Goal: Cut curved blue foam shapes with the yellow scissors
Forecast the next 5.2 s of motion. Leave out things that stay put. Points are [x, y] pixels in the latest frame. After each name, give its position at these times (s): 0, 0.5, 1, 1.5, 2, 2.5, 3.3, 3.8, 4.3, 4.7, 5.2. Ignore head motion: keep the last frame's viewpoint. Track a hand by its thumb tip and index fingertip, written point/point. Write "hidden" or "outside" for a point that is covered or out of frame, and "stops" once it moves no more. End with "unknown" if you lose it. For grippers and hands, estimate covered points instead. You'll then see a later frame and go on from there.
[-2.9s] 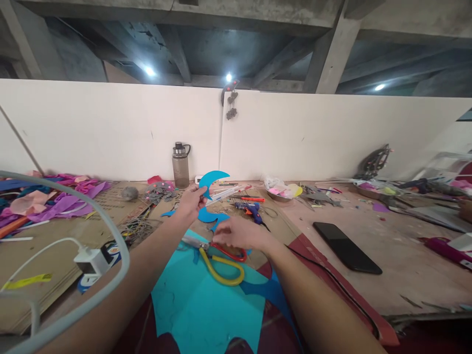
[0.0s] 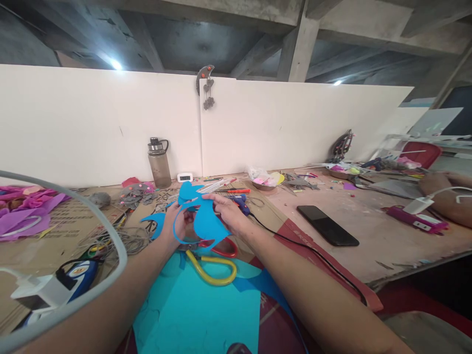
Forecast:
blue foam crescent: [184, 194] [184, 192] [171, 187] [169, 186] [175, 190] [195, 193] [200, 196] [194, 201] [195, 197] [198, 191] [191, 195]
blue foam scrap with curved cutouts: [205, 211] [234, 177] [213, 198] [210, 223] [209, 228] [215, 234] stops
left hand: [195, 200]/[192, 203] [193, 201]/[190, 203] [175, 195]/[168, 201] [173, 195]/[167, 200] [173, 194]/[169, 201] [191, 198]/[189, 203] [196, 200]/[191, 209] unknown
right hand: [212, 210]/[200, 199] [226, 184]/[233, 194] [219, 189]/[225, 195] [211, 207]/[212, 212] [209, 215]/[207, 212] [211, 195]/[212, 197] [217, 188]/[217, 195] [212, 198]/[215, 203] [209, 201]/[211, 207] [206, 204]/[210, 207] [210, 198]/[208, 209]

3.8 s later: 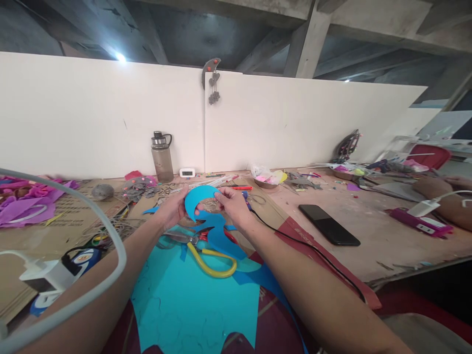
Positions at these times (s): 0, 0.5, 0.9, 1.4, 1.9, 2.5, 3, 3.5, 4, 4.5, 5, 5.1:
blue foam crescent: [196, 195] [197, 191] [201, 185] [193, 189] [175, 186] [171, 188] [155, 188] [152, 187] [157, 184] [164, 186] stops
blue foam scrap with curved cutouts: [216, 227] [216, 227] [216, 227] [216, 227] [211, 228] [217, 220] [225, 236] [226, 261] stops
right hand: [214, 192]/[217, 198] [211, 196]/[213, 202] [208, 199]/[212, 201] [212, 193]/[209, 204] [204, 225]/[208, 207] [219, 200]/[216, 195] [219, 205]/[219, 204] [209, 211]/[208, 210] [209, 212]/[209, 212] [210, 212]/[209, 212] [207, 219]/[207, 220] [206, 225]/[206, 223]

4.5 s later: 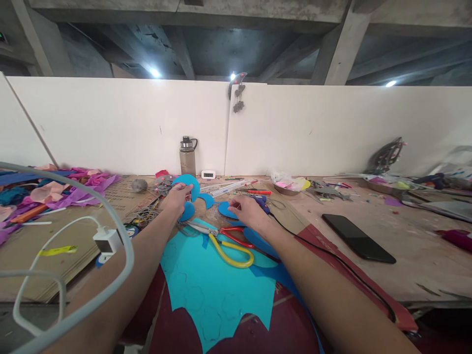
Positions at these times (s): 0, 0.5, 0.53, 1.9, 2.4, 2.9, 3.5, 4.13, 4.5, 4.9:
blue foam crescent: [191, 182] [194, 183] [194, 183] [210, 180] [211, 181] [211, 180] [213, 184] stops
scissors with yellow and red handles: [221, 238] [221, 238] [221, 238] [237, 192] [239, 190] [232, 198] stops
left hand: [195, 184]/[186, 189] [198, 183]/[189, 186] [198, 184]/[188, 186] [213, 177]/[206, 181] [215, 181]/[201, 185] [215, 180]/[203, 182] [217, 179]/[209, 184] stops
right hand: [230, 208]/[229, 209] [228, 214]/[227, 214] [227, 218]/[226, 217] [230, 204]/[229, 198] [232, 202]/[229, 190] [222, 200]/[224, 198] [221, 198]/[227, 204] stops

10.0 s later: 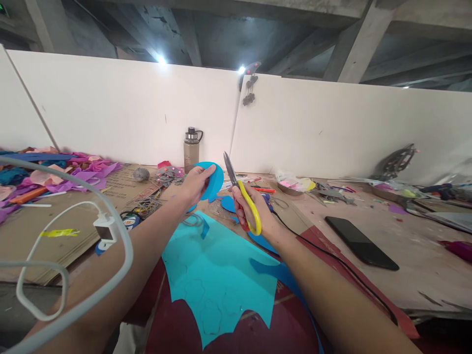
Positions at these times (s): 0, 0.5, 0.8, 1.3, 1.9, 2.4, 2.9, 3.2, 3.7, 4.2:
blue foam crescent: [215, 177] [229, 175] [222, 173] [217, 175] [218, 179] stops
scissors with yellow and red handles: [240, 192] [251, 185] [241, 188] [239, 191] [238, 192] stops
left hand: [220, 164]/[212, 178] [240, 178]/[230, 183] [232, 173]/[221, 179] [224, 178]/[219, 177] [224, 187]/[218, 185] stops
right hand: [230, 186]/[232, 196] [235, 186]/[240, 177] [231, 186]/[231, 189] [232, 187]/[233, 196] [231, 189]/[237, 202] stops

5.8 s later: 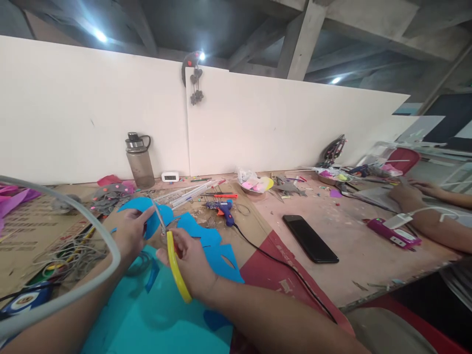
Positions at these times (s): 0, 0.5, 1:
scissors with yellow and red handles: [170, 246] [183, 233] hidden
right hand: [151, 256]/[159, 237] [168, 237]/[172, 231] unknown

